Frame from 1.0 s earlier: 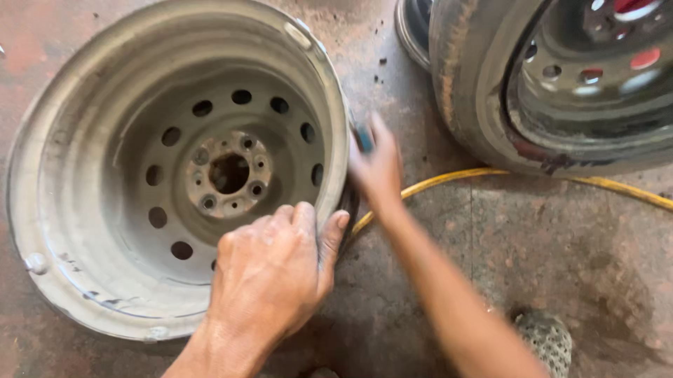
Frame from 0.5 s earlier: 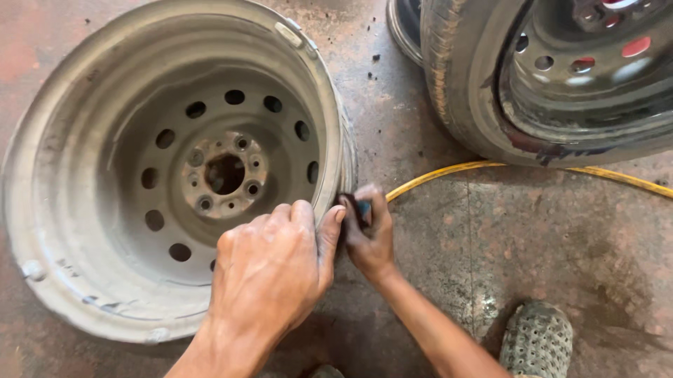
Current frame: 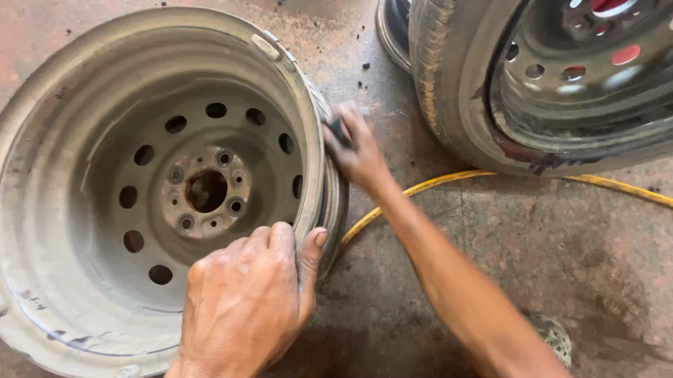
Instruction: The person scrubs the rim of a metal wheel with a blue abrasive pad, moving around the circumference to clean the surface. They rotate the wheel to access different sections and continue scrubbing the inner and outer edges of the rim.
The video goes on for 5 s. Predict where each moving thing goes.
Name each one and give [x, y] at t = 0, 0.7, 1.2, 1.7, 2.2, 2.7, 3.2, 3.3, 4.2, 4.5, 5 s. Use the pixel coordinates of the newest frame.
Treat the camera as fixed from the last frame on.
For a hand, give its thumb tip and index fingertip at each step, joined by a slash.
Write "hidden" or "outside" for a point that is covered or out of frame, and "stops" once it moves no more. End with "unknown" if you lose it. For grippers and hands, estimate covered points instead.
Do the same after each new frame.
steel wheel rim: [168, 194] [163, 192] [174, 202] [173, 197] [266, 210] [212, 235] [210, 139] [218, 152] [176, 173] [136, 212] [169, 197]
blue abrasive pad: [339, 131] [354, 172] [349, 105] [378, 250] [381, 164] [214, 35] [265, 106] [331, 58] [164, 110] [212, 208] [143, 187]
left hand: [319, 233]/[284, 253] [321, 227]/[287, 249] [318, 225]/[283, 253] [316, 246]/[285, 256] [224, 141]/[212, 188] outside/[90, 162] [69, 8]/[94, 32] [87, 43]/[107, 61] [2, 181]/[134, 181] outside/[114, 160] [14, 196]/[99, 155]
right hand: [322, 132]/[327, 118] [336, 166]/[347, 164] [326, 103]/[336, 110] [361, 244]/[357, 247] [358, 159]/[348, 163] [140, 43]/[145, 44] [221, 103]/[238, 86] [293, 52]/[302, 55] [86, 89]/[133, 95] [174, 213]/[187, 200] [98, 192]/[96, 163]

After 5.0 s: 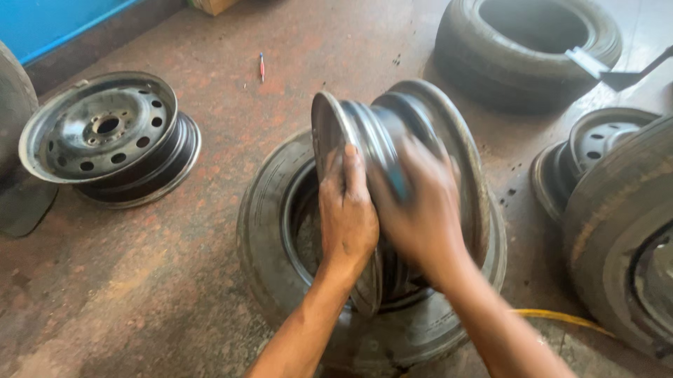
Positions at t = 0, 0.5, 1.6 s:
steel wheel rim: [397, 194] [391, 183] [408, 204]
blue abrasive pad: [396, 181] [403, 262] [414, 139]
left hand: [347, 149]/[367, 152] [337, 139]/[364, 166] [375, 190]/[390, 217]
right hand: [374, 169]/[383, 156] [380, 222]/[386, 225] [391, 142]/[411, 155]

